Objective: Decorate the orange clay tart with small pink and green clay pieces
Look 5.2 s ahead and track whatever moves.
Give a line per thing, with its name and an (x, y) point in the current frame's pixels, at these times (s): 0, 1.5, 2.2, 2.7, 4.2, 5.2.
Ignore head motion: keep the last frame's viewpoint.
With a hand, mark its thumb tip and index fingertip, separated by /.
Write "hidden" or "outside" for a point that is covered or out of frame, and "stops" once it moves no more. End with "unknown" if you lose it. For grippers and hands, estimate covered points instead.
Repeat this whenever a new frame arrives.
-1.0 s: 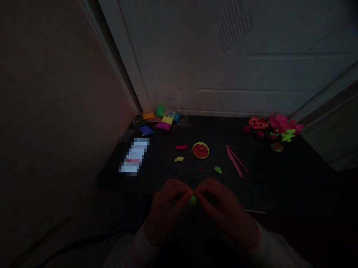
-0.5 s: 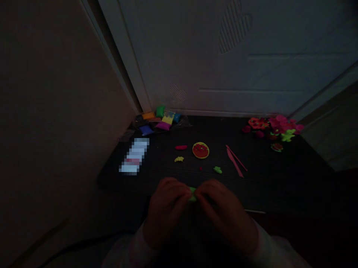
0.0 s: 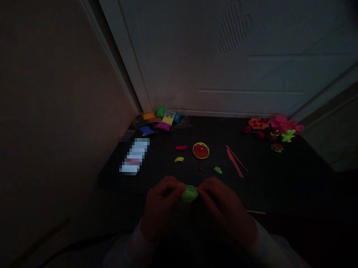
bag of light green clay: (190, 194) (188, 166) (174, 123) stops
green clay lump: (218, 170) hidden (215, 169) (211, 180) (204, 184) (181, 173)
left hand: (183, 187)/(184, 191) (187, 172)/(183, 159) (174, 118)/(171, 115) (215, 191)/(219, 175) (209, 187)/(208, 181) (185, 175)/(184, 172)
right hand: (202, 193)/(197, 194) (217, 178)/(213, 167) (216, 172)/(214, 169) (213, 183)/(210, 179) (212, 186)/(208, 182) (216, 180)/(223, 184)

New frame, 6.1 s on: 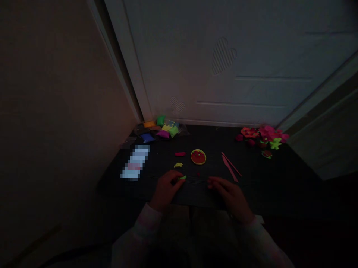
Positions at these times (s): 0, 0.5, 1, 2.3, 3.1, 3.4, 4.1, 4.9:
green clay lump: (182, 178) (182, 176) (188, 180) (177, 174) (200, 189) (198, 189) (174, 172) (170, 179)
left hand: (185, 180)/(184, 178) (183, 179)/(183, 177) (190, 184)/(192, 181) (176, 176)/(180, 175) (197, 191)/(200, 189) (197, 191)/(199, 190) (174, 174)/(176, 172) (172, 174)/(171, 170)
right hand: (212, 183)/(209, 180) (210, 183)/(209, 180) (205, 185)/(202, 178) (215, 182)/(214, 183) (205, 191)/(199, 185) (200, 194)/(196, 186) (217, 176)/(214, 174) unknown

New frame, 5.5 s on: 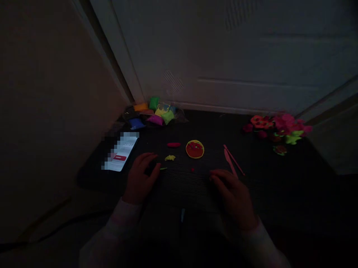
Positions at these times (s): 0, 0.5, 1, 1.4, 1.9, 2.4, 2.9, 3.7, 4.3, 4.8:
tiny green clay bit: hidden (212, 175) (211, 173) (210, 169) (215, 168) (214, 170) (213, 171) (214, 172) (202, 177) (196, 179)
left hand: (158, 165)/(157, 156) (152, 163)/(153, 156) (178, 171)/(181, 163) (190, 174)/(193, 166) (190, 175)/(193, 168) (190, 175)/(193, 169) (190, 174)/(193, 168) (189, 175)/(193, 169) (197, 182)/(202, 176) (196, 183)/(197, 178)
right hand: (212, 178)/(209, 174) (210, 175)/(210, 170) (209, 176)/(208, 174) (211, 178)/(209, 167) (216, 183)/(213, 169) (216, 185)/(211, 172) (220, 185)/(214, 173) (221, 184)/(215, 174) (214, 184)/(203, 178) (212, 184)/(200, 178)

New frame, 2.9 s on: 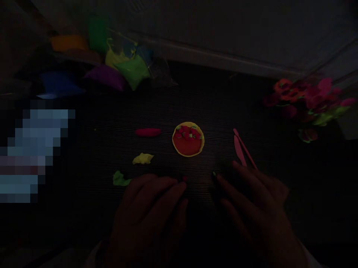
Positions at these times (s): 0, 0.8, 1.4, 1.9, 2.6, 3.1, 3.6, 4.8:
tiny pink clay ball: (185, 179) (185, 179) (185, 179) (185, 179) (198, 195) (193, 205) stops
tiny green clay bit: (214, 174) (217, 177) (204, 207) (193, 222) (177, 197) (187, 198) (191, 201) (192, 202)
left hand: (178, 200)/(185, 186) (177, 199)/(184, 187) (194, 220)/(205, 212) (192, 226)/(195, 225) (180, 201)/(177, 197) (188, 204)/(185, 198) (188, 206)/(187, 200) (188, 201)/(192, 203)
right hand: (226, 198)/(218, 179) (228, 198)/(219, 182) (227, 221)/(205, 212) (224, 228)/(203, 220) (199, 201)/(192, 190) (199, 213)/(192, 201) (197, 214)/(192, 205) (196, 214)/(191, 209)

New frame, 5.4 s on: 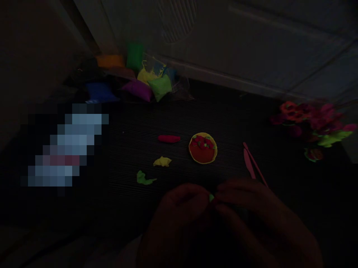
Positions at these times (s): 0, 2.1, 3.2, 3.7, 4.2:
tiny pink clay ball: (213, 201) hidden (209, 135) stops
tiny green clay bit: (211, 197) (218, 176) (209, 132) stops
left hand: (208, 196)/(208, 198) (205, 186)/(214, 197) unknown
right hand: (220, 208)/(215, 199) (222, 178)/(216, 171) (210, 136)/(211, 135) (207, 138)/(208, 138) (209, 137)/(210, 136)

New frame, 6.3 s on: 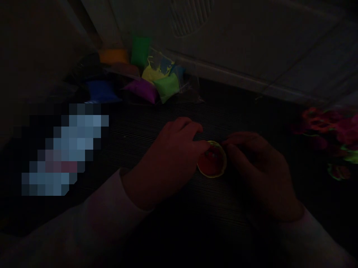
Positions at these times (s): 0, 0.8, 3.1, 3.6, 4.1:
pink clay roll: (171, 152) (171, 152) (171, 152) (171, 152) (179, 148)
left hand: (199, 151)/(208, 147) (201, 151)/(209, 147) (138, 200)/(149, 185) (151, 155)/(162, 143) (176, 152)/(180, 148)
right hand: (227, 149)/(223, 145) (227, 155)/(218, 149) outside/(309, 257) (191, 155)/(187, 150) (187, 153)/(182, 151)

